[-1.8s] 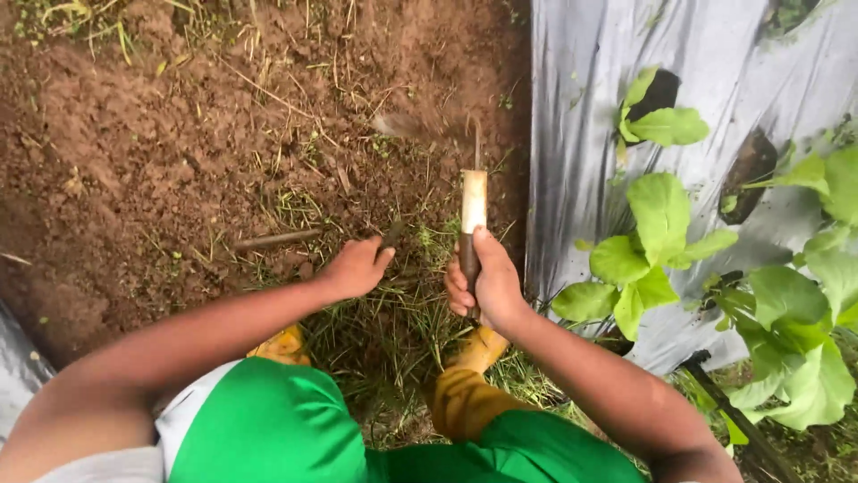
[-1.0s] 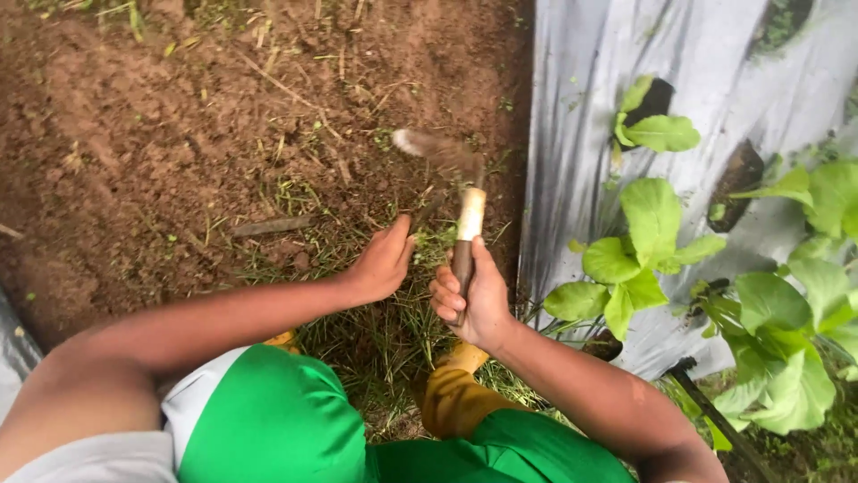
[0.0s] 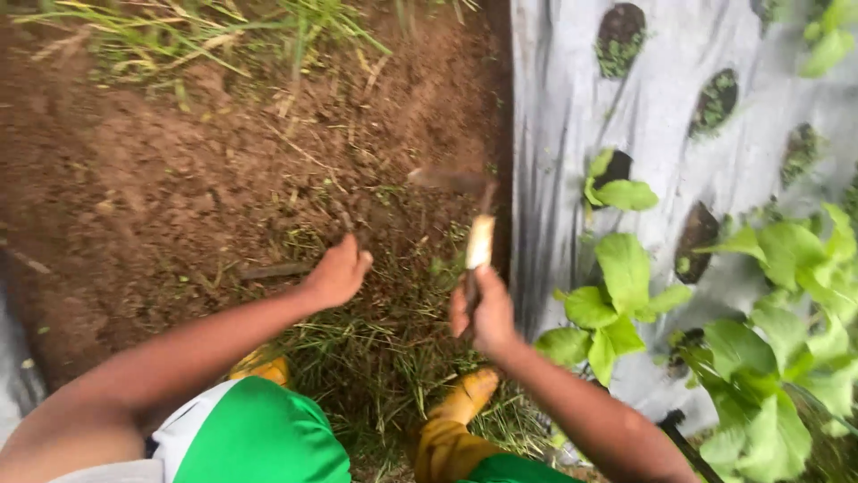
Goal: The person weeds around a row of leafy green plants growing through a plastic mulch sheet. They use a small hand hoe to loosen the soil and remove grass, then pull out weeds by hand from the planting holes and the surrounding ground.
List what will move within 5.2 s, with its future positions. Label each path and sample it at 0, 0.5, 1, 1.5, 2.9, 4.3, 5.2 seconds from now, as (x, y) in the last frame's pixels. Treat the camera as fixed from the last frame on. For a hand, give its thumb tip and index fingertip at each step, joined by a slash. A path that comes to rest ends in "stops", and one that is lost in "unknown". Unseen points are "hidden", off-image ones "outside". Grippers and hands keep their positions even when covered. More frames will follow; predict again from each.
small hand hoe: (480, 241) (617, 174) (527, 134) outside outside (402, 3) (385, 80)
clump of long grass: hidden hidden hidden hidden (315, 22) (306, 66) (241, 164)
left hand: (370, 254)/(356, 245) (239, 200)/(238, 173) (232, 48)/(263, 29) (377, 127)/(377, 120) (304, 52)/(297, 57) (302, 91)/(294, 105) (230, 181)/(217, 179)
right hand: (484, 268)/(466, 288) (605, 232)/(676, 158) (544, 174)/(550, 163) (466, 18)/(465, 34) outside/(414, 13) (393, 32)/(388, 56) (385, 104)/(389, 122)

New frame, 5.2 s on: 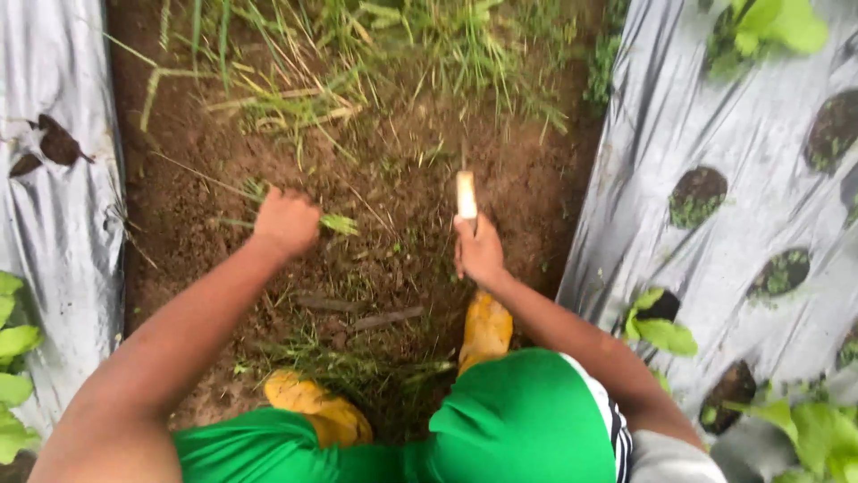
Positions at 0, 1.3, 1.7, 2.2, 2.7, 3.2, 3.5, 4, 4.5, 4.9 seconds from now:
small hand hoe: (465, 195) (343, 144) (348, 150) (342, 160) (299, 213) (312, 182) (329, 253) (384, 153) (420, 170) (378, 234)
clump of long grass: (326, 221) (302, 204) (302, 204) (302, 204) (302, 204) (302, 204) (308, 241) (307, 235) (325, 230) (314, 252)
left hand: (313, 234)/(303, 228) (289, 140)/(287, 147) (284, 148)/(286, 147) (258, 177)/(260, 175) (256, 205)/(247, 220) (253, 216)/(240, 224) (269, 211)/(250, 180) (259, 201)/(250, 196) (308, 239)/(305, 224) (305, 234)/(298, 218)
right hand: (460, 215)/(459, 228) (342, 168)/(348, 186) (351, 174)/(359, 192) (348, 182)/(348, 202) (306, 232)/(305, 277) (311, 198)/(304, 231) (331, 272)/(339, 286) (383, 182)/(372, 188) (419, 192)/(415, 212) (385, 249)/(390, 289)

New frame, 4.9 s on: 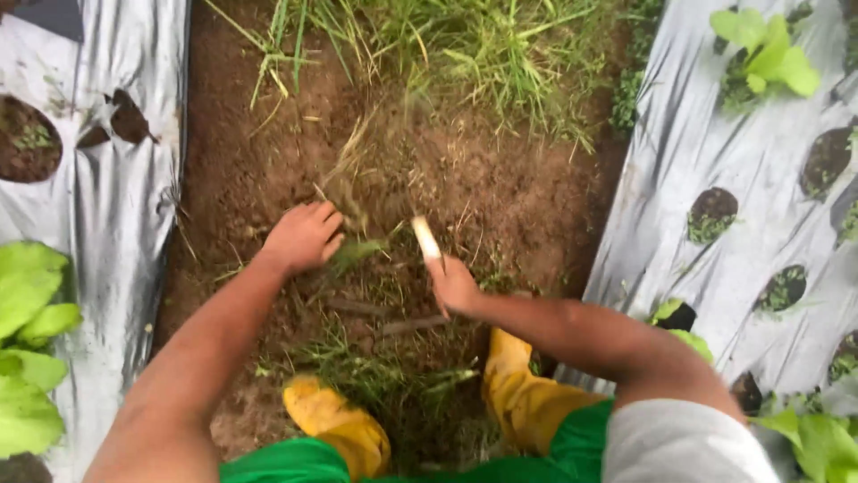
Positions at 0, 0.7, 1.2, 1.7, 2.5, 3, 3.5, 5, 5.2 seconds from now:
small hand hoe: (425, 237) (475, 222) (469, 83) (453, 111) (469, 91) (439, 188) (442, 211) (497, 178) (596, 95)
clump of long grass: (351, 255) (356, 273) stops
left hand: (342, 237)/(336, 221) (390, 248)/(385, 245) (355, 185)/(314, 158) (349, 184)/(342, 201) (369, 239)/(357, 223) (366, 263)/(345, 258) (364, 255)/(353, 249) (369, 208)/(368, 200) (380, 221)/(360, 170)
right hand: (430, 253)/(434, 292) (475, 240)/(487, 249) (463, 115)/(451, 128) (447, 135)/(430, 154) (463, 122)/(457, 142) (446, 208)/(455, 223) (449, 230)/(464, 245) (486, 199)/(491, 210) (567, 125)/(576, 130)

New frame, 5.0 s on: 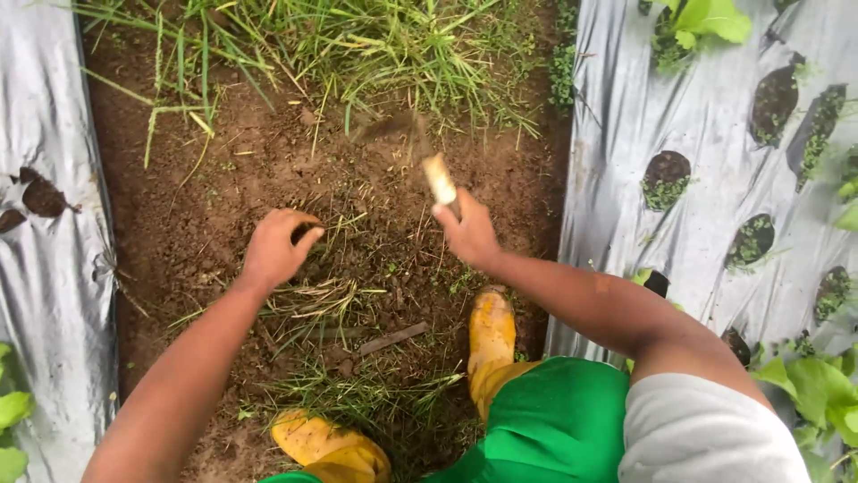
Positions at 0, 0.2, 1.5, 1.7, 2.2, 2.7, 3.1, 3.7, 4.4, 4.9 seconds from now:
small hand hoe: (438, 178) (516, 80) (517, 70) (514, 78) (499, 65) (472, 63) (464, 71) (517, 52) (491, 62) (480, 61)
left hand: (319, 229)/(318, 221) (333, 240)/(301, 194) (338, 274)/(261, 235) (340, 275)/(262, 234) (337, 276)/(262, 234) (337, 270)/(263, 231) stops
right hand: (431, 202)/(439, 212) (493, 116)/(505, 117) (515, 93)/(498, 109) (509, 103)/(497, 140) (496, 100)/(488, 106) (467, 88)/(464, 112) (472, 98)/(477, 101) (497, 74)/(488, 84) (491, 94)/(492, 98) (473, 87)/(469, 106)

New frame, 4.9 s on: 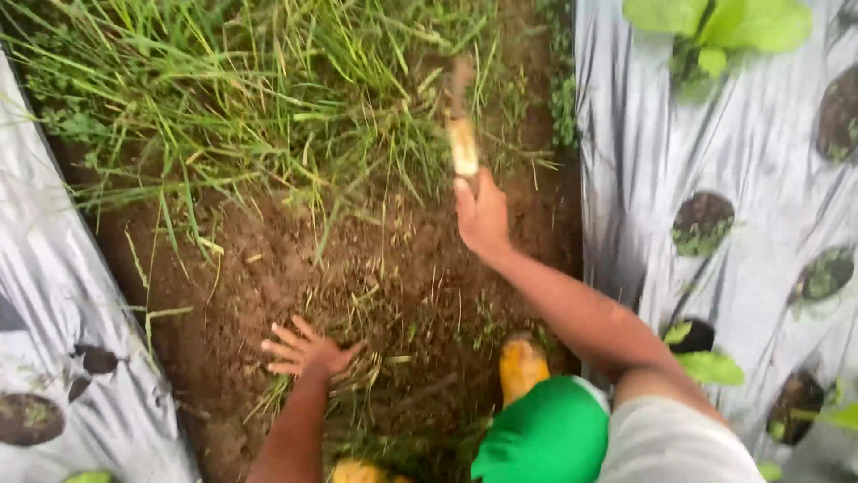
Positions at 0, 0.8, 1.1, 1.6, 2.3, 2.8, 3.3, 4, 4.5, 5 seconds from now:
small hand hoe: (463, 146) (459, 147) (474, 140) (480, 116) (471, 110) (481, 108) (688, 222) (520, 300) (526, 309) (526, 309)
tuft of small leafy weeds: (700, 236) (700, 236) (700, 236) (700, 236) (700, 236) (700, 236) (700, 236) (700, 236) (700, 236) (721, 248)
left hand: (365, 341)/(294, 318) (366, 348)/(291, 322) (368, 346)/(292, 317) (365, 343)/(293, 321) (317, 307)/(310, 316) (479, 239)/(477, 244) (574, 175)/(554, 120) (537, 143)/(526, 144) (475, 132)/(465, 114) (470, 129)/(454, 124)
right hand: (457, 180)/(459, 191) (463, 180)/(475, 198) (478, 166)/(462, 203) (482, 156)/(495, 133) (481, 132)/(493, 137) (478, 131)/(497, 134) (666, 227)/(659, 240) (549, 306)/(552, 301) (685, 262)/(712, 233) (723, 268)/(707, 280)

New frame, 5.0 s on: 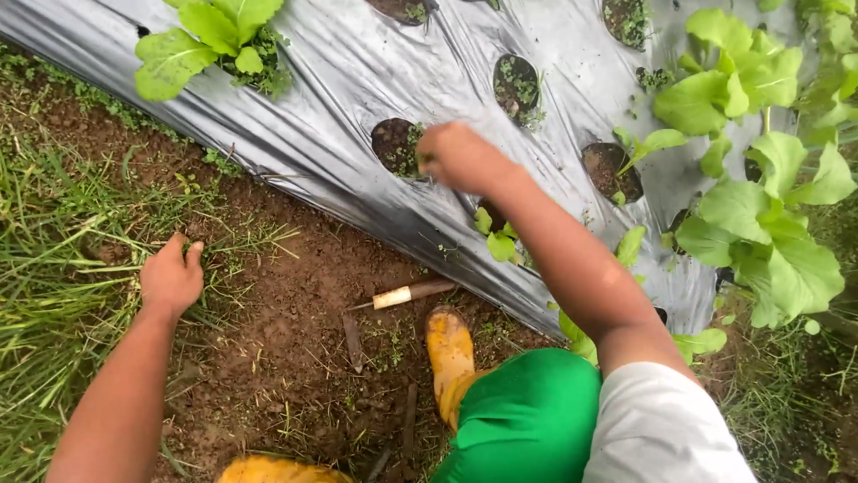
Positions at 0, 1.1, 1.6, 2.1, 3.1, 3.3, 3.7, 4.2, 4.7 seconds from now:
tuft of small leafy weeds: (416, 150) (410, 160) (404, 157) (410, 155) (410, 158) (416, 158) (415, 158) (402, 225) (401, 238)
left hand: (199, 243)/(190, 248) (207, 249)/(192, 240) (203, 244)/(195, 238) (204, 247)/(192, 238) (212, 258)/(195, 245) stops
right hand: (430, 161)/(431, 180) (421, 163)/(400, 135) (406, 151)/(410, 146) (412, 132)/(416, 136) (420, 163)/(419, 161) (413, 160)/(417, 159) (412, 153)/(426, 158) (396, 224)/(383, 221) (422, 180)/(418, 175)

